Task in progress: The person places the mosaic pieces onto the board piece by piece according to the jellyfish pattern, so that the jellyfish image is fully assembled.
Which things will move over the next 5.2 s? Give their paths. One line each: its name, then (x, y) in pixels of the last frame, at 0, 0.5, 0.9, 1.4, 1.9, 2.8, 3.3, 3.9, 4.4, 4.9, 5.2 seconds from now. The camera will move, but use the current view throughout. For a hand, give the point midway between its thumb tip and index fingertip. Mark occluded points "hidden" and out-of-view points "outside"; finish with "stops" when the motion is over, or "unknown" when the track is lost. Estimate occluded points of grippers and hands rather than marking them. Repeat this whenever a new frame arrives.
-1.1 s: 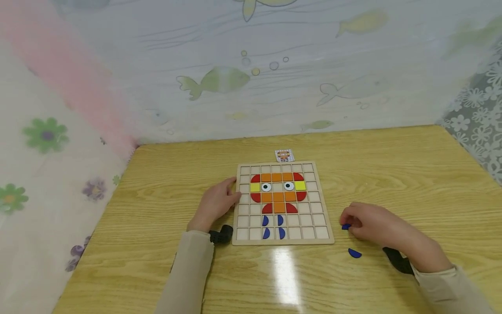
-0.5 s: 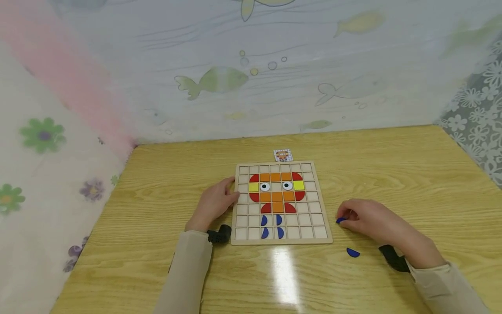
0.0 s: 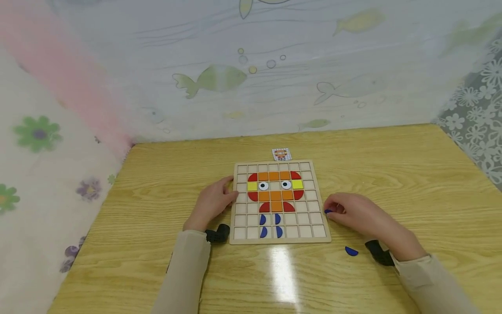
blue semicircle mosaic piece: (328, 211) (310, 209) (296, 213) (291, 215) stops
blue semicircle mosaic piece: (351, 251) (351, 251) (351, 251) (351, 251) (351, 251) (351, 251) (351, 251) (351, 251) (345, 245) (338, 239) (334, 236)
right hand: (323, 214) (304, 213) (291, 215) (287, 215) (286, 218) (292, 211) (316, 214) (329, 232) (339, 249) (346, 243) (327, 233)

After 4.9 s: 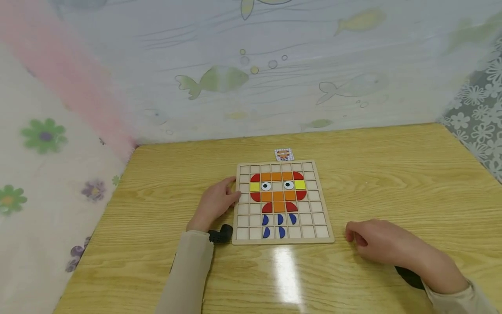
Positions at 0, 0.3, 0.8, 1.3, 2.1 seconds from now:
blue semicircle mosaic piece: (341, 240) (338, 236) (299, 229) stops
right hand: (349, 243) (330, 233) (295, 226) (294, 229) (297, 224)

